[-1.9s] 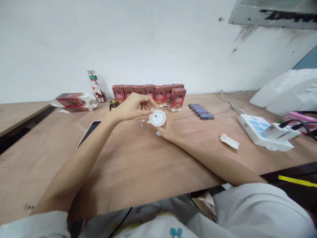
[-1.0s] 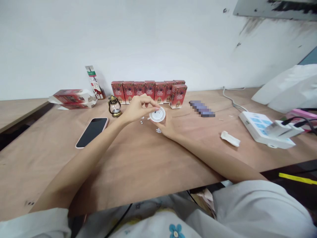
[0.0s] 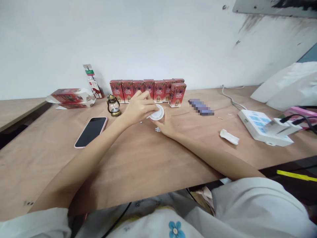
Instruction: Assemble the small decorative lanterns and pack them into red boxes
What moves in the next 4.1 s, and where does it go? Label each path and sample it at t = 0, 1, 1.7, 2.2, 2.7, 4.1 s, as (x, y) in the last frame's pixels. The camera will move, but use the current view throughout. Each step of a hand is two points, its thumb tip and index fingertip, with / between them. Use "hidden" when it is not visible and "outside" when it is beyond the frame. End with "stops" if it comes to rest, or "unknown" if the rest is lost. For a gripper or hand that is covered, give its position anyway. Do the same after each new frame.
white mini lantern: (158, 113) (158, 113) (145, 125) (145, 128) (145, 128) (141, 129)
left hand: (159, 110)/(158, 113) (154, 114)/(158, 114) (139, 114)/(143, 111) (135, 137)/(137, 133) (136, 137)/(138, 132) (145, 138)/(135, 133)
right hand: (150, 118)/(155, 109) (151, 118)/(155, 110) (144, 129)/(140, 128) (144, 128)/(142, 124) (145, 129)/(142, 124) (142, 133)/(136, 132)

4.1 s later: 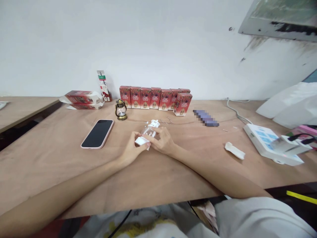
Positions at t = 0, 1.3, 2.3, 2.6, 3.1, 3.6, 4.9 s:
white mini lantern: (147, 134) (140, 133) (135, 127) (134, 126) (132, 127) (134, 131) (136, 134)
left hand: (150, 144)/(141, 138) (134, 133)/(132, 132) (132, 134)/(126, 126) (132, 134)/(126, 123) (131, 127)/(123, 125) (133, 128)/(126, 127) (137, 132)/(129, 130)
right hand: (148, 139)/(141, 136) (164, 123)/(164, 122) (154, 136)/(153, 128) (160, 126)/(155, 129) (143, 160)/(140, 140) (148, 140)/(153, 125) (146, 143)/(146, 128)

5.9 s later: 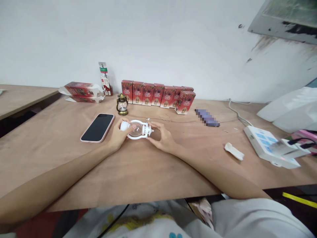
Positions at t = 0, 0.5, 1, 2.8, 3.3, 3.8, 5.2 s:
white mini lantern: (137, 130) (137, 129) (143, 129) (160, 120) stops
red lantern box: (81, 89) (81, 89) (81, 89) (86, 90) (88, 94) (121, 131) (119, 134)
left hand: (138, 127)/(129, 125) (137, 128)/(129, 125) (144, 137)/(140, 123) (100, 98)/(89, 86) (104, 105)/(95, 96) (133, 143)/(136, 132) (131, 142)/(128, 127)
right hand: (147, 138)/(150, 123) (149, 137)/(148, 120) (159, 130)/(152, 119) (157, 122)/(162, 117) (152, 135)/(155, 123) (141, 153)/(140, 145) (145, 152)/(146, 151)

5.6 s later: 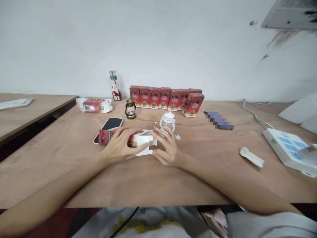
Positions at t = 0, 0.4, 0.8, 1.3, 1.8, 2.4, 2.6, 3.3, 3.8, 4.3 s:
white mini lantern: (168, 122) (168, 122) (168, 122) (168, 122) (168, 122) (168, 122) (168, 122) (167, 125) (186, 107) (163, 109)
red lantern box: (128, 140) (127, 141) (128, 142) (127, 145) (129, 145) (131, 146) (132, 145) (136, 134) (145, 130) (150, 136)
left hand: (139, 146)/(147, 142) (143, 151)/(143, 143) (142, 150)/(145, 139) (144, 156)/(148, 149) (145, 157)/(145, 150) (146, 163)/(146, 156) (148, 170)/(147, 157) (140, 145)/(130, 119) (145, 141)/(145, 111) (152, 141)/(144, 117)
right hand: (152, 151)/(155, 154) (151, 150)/(152, 151) (159, 147)/(154, 142) (150, 155)/(150, 149) (147, 156)/(146, 135) (146, 159)/(141, 144) (146, 161)/(145, 147) (165, 127)/(167, 113) (193, 102)/(200, 80) (170, 99)/(178, 92)

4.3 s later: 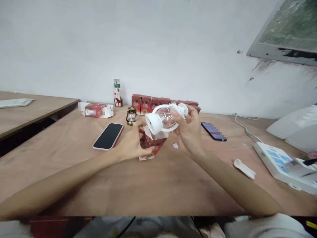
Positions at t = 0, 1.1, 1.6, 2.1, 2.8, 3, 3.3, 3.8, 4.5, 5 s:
red lantern box: (152, 143) (153, 142) (153, 143) (152, 143) (183, 115) (184, 115) stops
black and gold mini lantern: (131, 116) (131, 116) (131, 116) (131, 116) (131, 116) (131, 116) (131, 116) (131, 116) (133, 114) (150, 139)
left hand: (153, 148)/(146, 125) (150, 149)/(151, 133) (150, 147)/(145, 128) (153, 149)/(150, 132) (152, 156)/(151, 145) (151, 156)/(151, 145) (151, 156)/(151, 145) (152, 156)/(152, 146) (134, 119)/(140, 122) (146, 148)/(146, 134)
right hand: (173, 110)/(179, 104) (160, 120)/(158, 124) (154, 134)/(148, 127) (155, 145)/(145, 134) (184, 115)/(181, 107) (188, 114)/(184, 108) (180, 111)/(182, 99) (161, 122)/(157, 120) (156, 141)/(155, 143) (156, 143)/(154, 145)

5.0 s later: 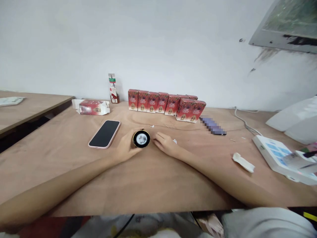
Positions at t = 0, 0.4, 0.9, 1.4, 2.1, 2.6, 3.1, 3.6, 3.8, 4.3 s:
black and gold mini lantern: (141, 138) (142, 138) (144, 143) stops
small silver button battery: hidden (153, 139) (151, 145) (148, 143) hidden hidden hidden hidden hidden hidden
left hand: (143, 145)/(143, 131) (144, 145)/(144, 132) (147, 148)/(147, 138) stops
right hand: (154, 140)/(152, 142) (154, 140)/(150, 142) (154, 146)/(154, 148) (155, 145)/(151, 142) (160, 135)/(156, 132) (155, 149)/(155, 154) (155, 146)/(155, 149) (155, 127)/(153, 125) (152, 126)/(150, 124) (151, 127)/(149, 126)

